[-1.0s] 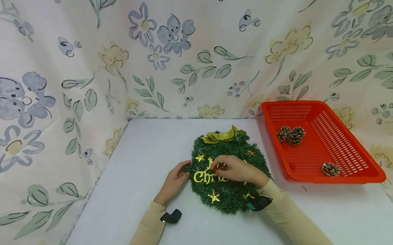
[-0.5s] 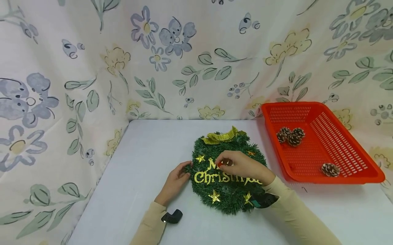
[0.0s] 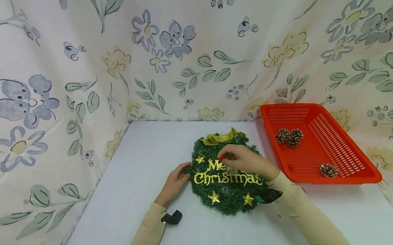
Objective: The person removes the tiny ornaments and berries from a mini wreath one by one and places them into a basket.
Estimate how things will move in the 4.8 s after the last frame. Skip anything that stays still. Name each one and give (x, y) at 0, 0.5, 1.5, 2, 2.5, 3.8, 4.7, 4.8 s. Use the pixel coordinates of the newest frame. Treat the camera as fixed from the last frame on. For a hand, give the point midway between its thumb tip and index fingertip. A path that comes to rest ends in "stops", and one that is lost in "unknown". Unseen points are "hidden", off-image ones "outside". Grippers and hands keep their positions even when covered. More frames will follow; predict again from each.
small red berry: (222, 159) (224, 154) (242, 135) (255, 127) (262, 121) (281, 118) (285, 125) (285, 126)
right hand: (220, 162) (223, 156) (242, 138) (254, 129) (262, 122) (280, 118) (284, 126) (285, 127)

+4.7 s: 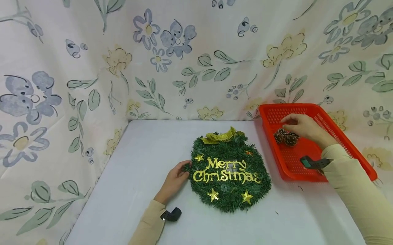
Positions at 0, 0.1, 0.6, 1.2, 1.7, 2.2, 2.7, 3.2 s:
small red berry: (283, 125) (283, 126) (285, 130) (285, 133) hidden hidden hidden hidden
right hand: (282, 125) (283, 126) (285, 131) (285, 135) (287, 136) (283, 131) (278, 124) (272, 125)

